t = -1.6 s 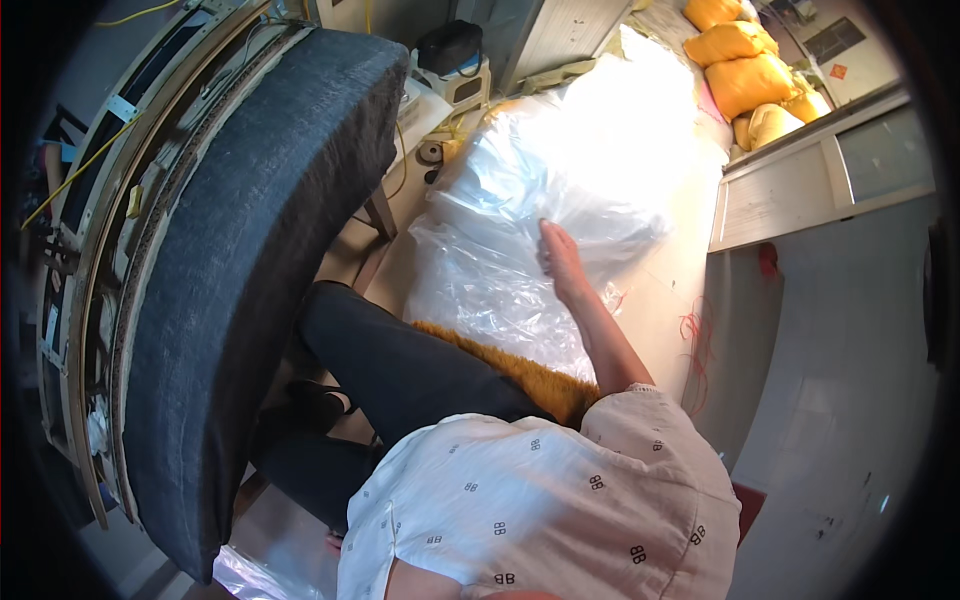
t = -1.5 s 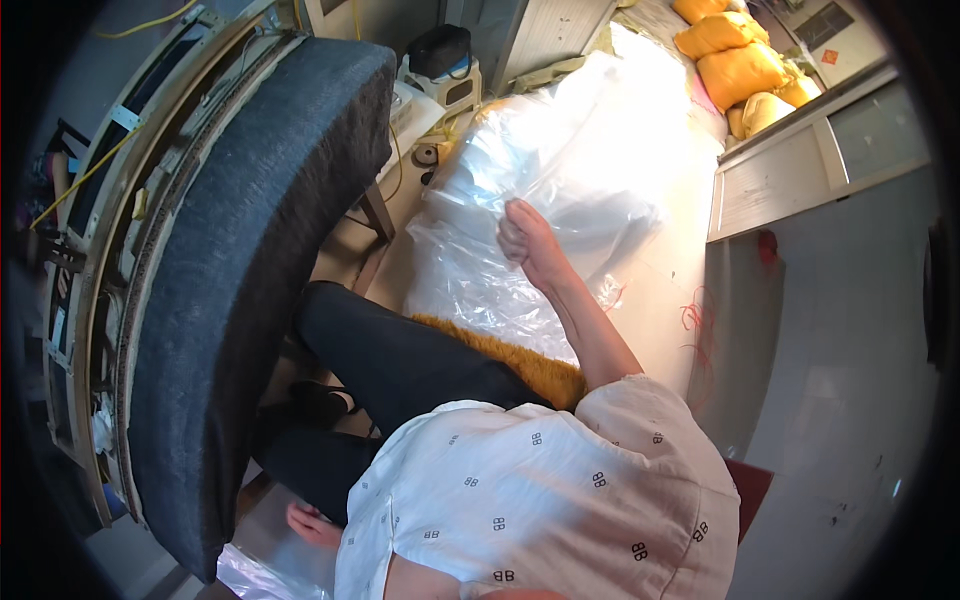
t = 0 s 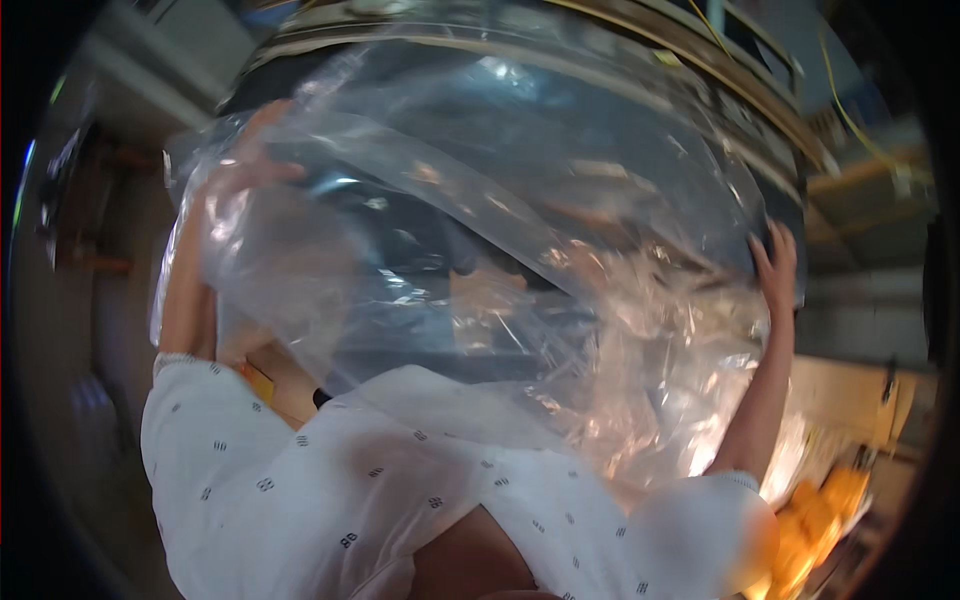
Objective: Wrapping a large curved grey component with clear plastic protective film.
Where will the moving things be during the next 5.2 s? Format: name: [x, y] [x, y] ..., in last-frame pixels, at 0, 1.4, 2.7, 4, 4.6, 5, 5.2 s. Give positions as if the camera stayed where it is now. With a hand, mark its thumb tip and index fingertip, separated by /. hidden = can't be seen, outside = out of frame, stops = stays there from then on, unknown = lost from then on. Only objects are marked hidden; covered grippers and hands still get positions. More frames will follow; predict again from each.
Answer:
large clear plastic film: [518, 240] [485, 207] [459, 183] [489, 153] stops
clear plastic sheet: hidden hidden [209, 259] [189, 289] [400, 307] [469, 328] [489, 338]
left hand: [267, 155]/[284, 106] [267, 106]/[244, 97] [308, 73]/[295, 61] [174, 275]/[178, 273] [299, 266]/[306, 240] [405, 240]/[387, 219] [520, 304]/[520, 245]
right hand: [759, 246]/[774, 232] [783, 251]/[790, 230] [731, 172]/[741, 155] [407, 102]/[388, 53] [547, 225]/[557, 150] [853, 323]/[840, 259] [722, 331]/[692, 237]

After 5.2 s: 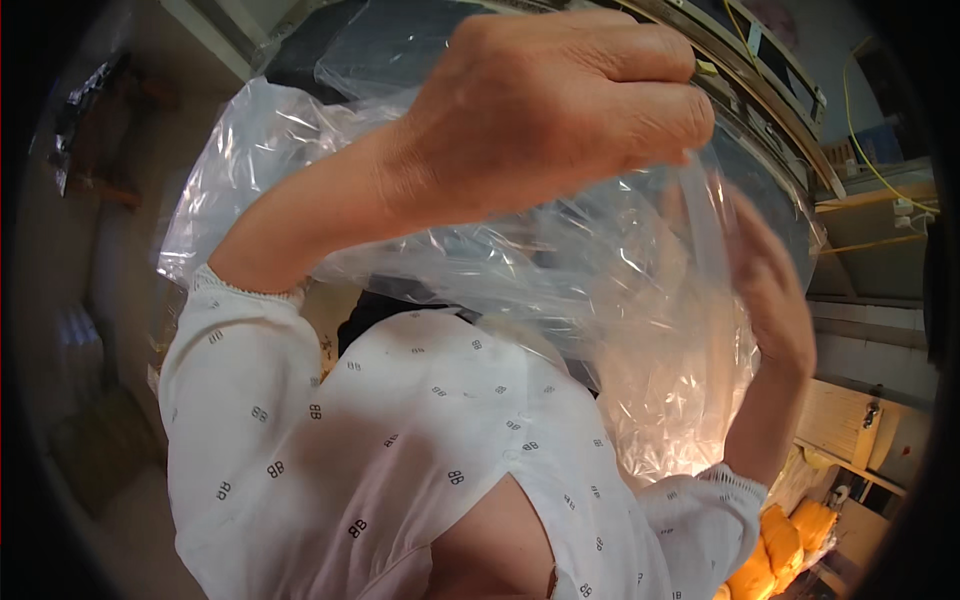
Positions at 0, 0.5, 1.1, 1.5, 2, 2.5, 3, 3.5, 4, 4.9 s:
large clear plastic film: [667, 315] [667, 315] [667, 315] [667, 315] [503, 82] [500, 73] [466, 66] [627, 198] [665, 205] [731, 165]
clear plastic sheet: [555, 262] [564, 275] [502, 226] [494, 206] [514, 185] [515, 164] [509, 149] [534, 214] [545, 215] [572, 184]
left hand: [651, 190]/[669, 143] [377, 177]/[375, 176] [334, 71]/[328, 81] [312, 77]/[299, 80] [392, 8]/[364, 7] outside outside [264, 20]/[260, 22] [247, 23]/[245, 23] [216, 25]/[223, 22]
right hand: [761, 255]/[736, 192] [867, 322]/[867, 308] [777, 256]/[776, 257] [773, 249]/[774, 249] [769, 244]/[771, 246] [770, 254]/[772, 257] [760, 254]/[764, 258] [682, 348]/[681, 347] [771, 204]/[773, 206] [861, 193]/[858, 192]

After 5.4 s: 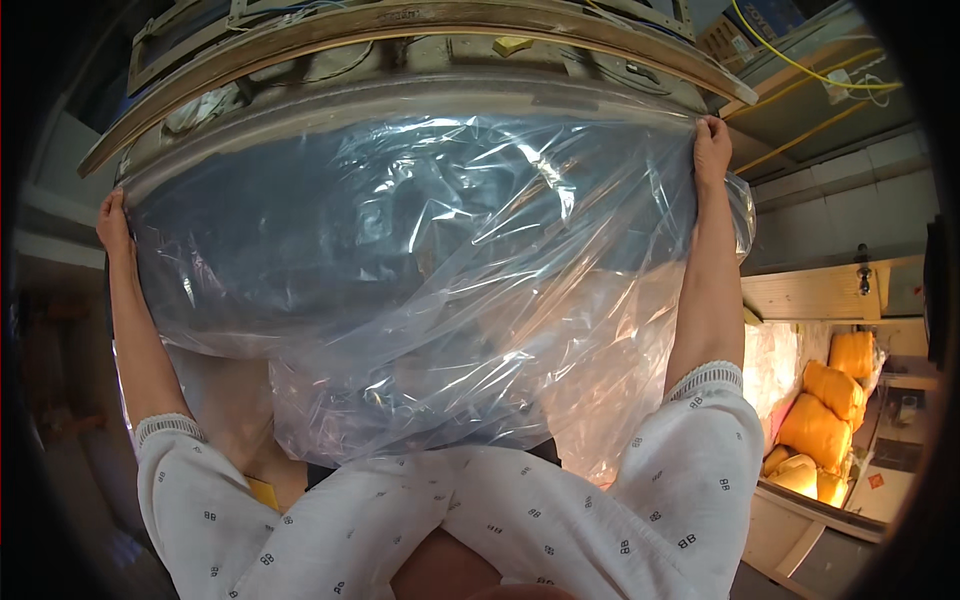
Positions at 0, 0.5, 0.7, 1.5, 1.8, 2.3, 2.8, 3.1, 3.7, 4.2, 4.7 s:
large clear plastic film: [487, 262] [490, 257] [486, 254] [497, 273] [517, 366] [491, 363] [530, 405] [580, 367] [459, 317] [412, 303] [373, 369]
clear plastic sheet: [427, 285] [431, 273] [436, 263] [427, 293] [404, 409] [423, 398] [479, 417] [546, 375] [391, 327] [312, 337] [279, 392]
left hand: [116, 193]/[118, 191] [121, 182]/[120, 188] [95, 222]/[102, 217] [76, 251]/[71, 253] [485, 165]/[493, 78] [43, 408]/[41, 393] [90, 250]/[90, 240] [109, 226]/[104, 225] [106, 271]/[110, 267] [118, 228]/[121, 236] [117, 223]/[119, 220]
right hand: [701, 119]/[701, 120] [705, 119]/[718, 131] [713, 110]/[714, 120] [702, 187]/[690, 181] [711, 291]/[697, 274] [642, 301]/[638, 290] [701, 473]/[704, 472] [842, 330]/[846, 329] [712, 165]/[717, 151] [317, 181]/[313, 147] [565, 509]/[570, 505]

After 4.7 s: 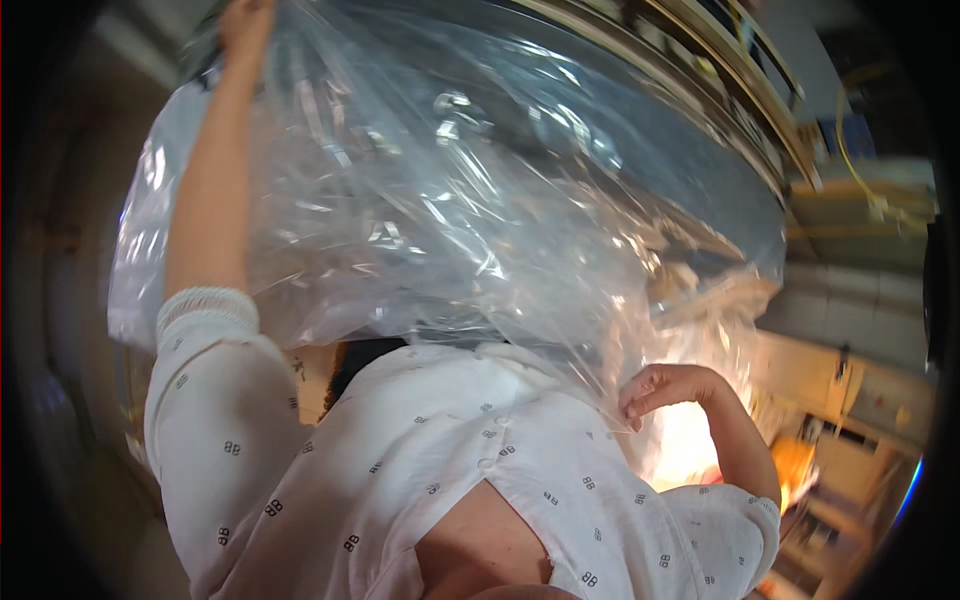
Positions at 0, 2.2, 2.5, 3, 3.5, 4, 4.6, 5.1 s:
large clear plastic film: [525, 232] [581, 213] [589, 209] [601, 206] [569, 178] [511, 158] [493, 163] [586, 183]
clear plastic sheet: [450, 202] [532, 187] [544, 185] [560, 179] [515, 164] [446, 158] [434, 159] [513, 159]
left hand: outside outside outside outside outside outside outside [160, 7]/[153, 17]
right hand: [635, 420]/[631, 423] [777, 186]/[777, 185] [777, 195]/[776, 194] [779, 184]/[781, 197] [788, 192]/[771, 194] [780, 225]/[776, 233] [771, 220]/[771, 225] [764, 190]/[759, 191]

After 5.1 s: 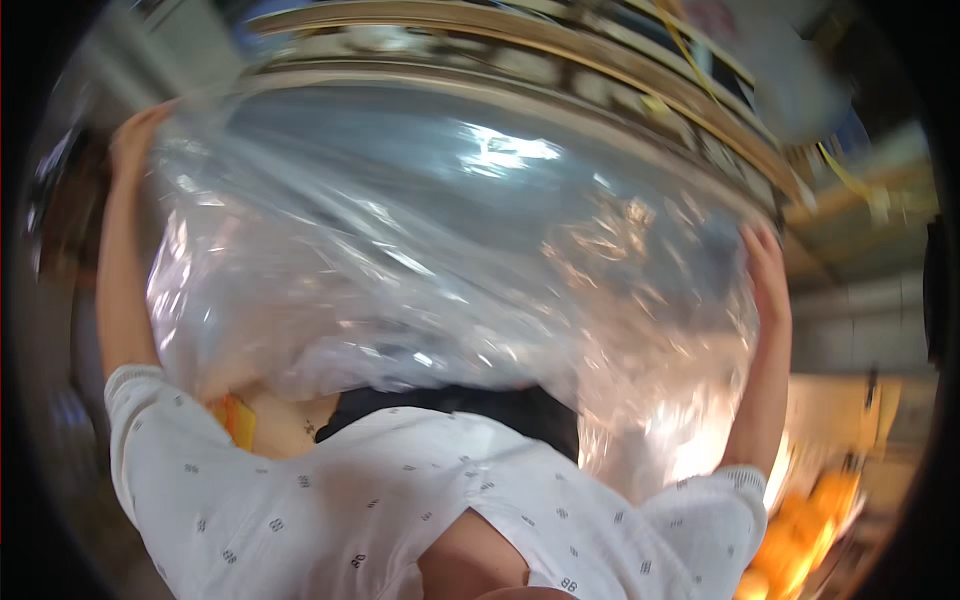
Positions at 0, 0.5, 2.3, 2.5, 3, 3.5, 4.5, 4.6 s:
large clear plastic film: [510, 262] [617, 361] [511, 292] [478, 290] [471, 300] [581, 312] [553, 303] [553, 305]
clear plastic sheet: [435, 247] [546, 317] [435, 262] [409, 258] [437, 271] [552, 265] [503, 273] [503, 275]
left hand: [167, 108]/[165, 114] [652, 240]/[647, 228] [292, 95]/[294, 107] [279, 88]/[282, 106] [296, 91]/[297, 94] [324, 111]/[321, 112] [112, 177]/[117, 171] [110, 183]/[115, 176]
right hand: [746, 230]/[742, 232] [720, 301]/[717, 301] [775, 230]/[784, 223] [672, 181]/[687, 152] [731, 389]/[718, 302] [770, 296]/[768, 264] [654, 243]/[678, 216] [656, 242]/[678, 216]

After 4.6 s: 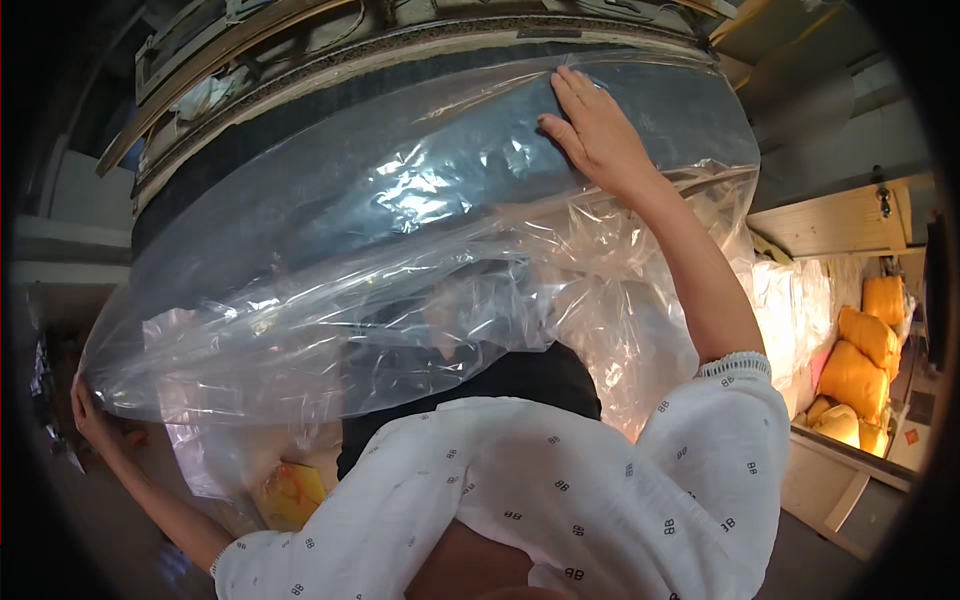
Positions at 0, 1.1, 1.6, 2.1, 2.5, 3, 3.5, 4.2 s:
large clear plastic film: [473, 247] [458, 201] [462, 192] [480, 186] [450, 211] [513, 287] [588, 285] [569, 279]
clear plastic sheet: [405, 247] [412, 192] [420, 190] [430, 175] [387, 202] [435, 275] [524, 280] [504, 267]
left hand: [77, 382]/[78, 373] [138, 191]/[141, 188] [140, 179]/[145, 182] [149, 183]/[155, 183] [57, 381]/[55, 370] [138, 433]/[125, 425] [559, 108]/[568, 87] [261, 151]/[267, 135]
right hand: [550, 122]/[564, 82] [654, 32]/[653, 32] [656, 29]/[678, 37] [692, 29]/[694, 43] [594, 57]/[595, 58] [566, 128]/[561, 111] [588, 159]/[583, 120] [555, 153]/[561, 135]

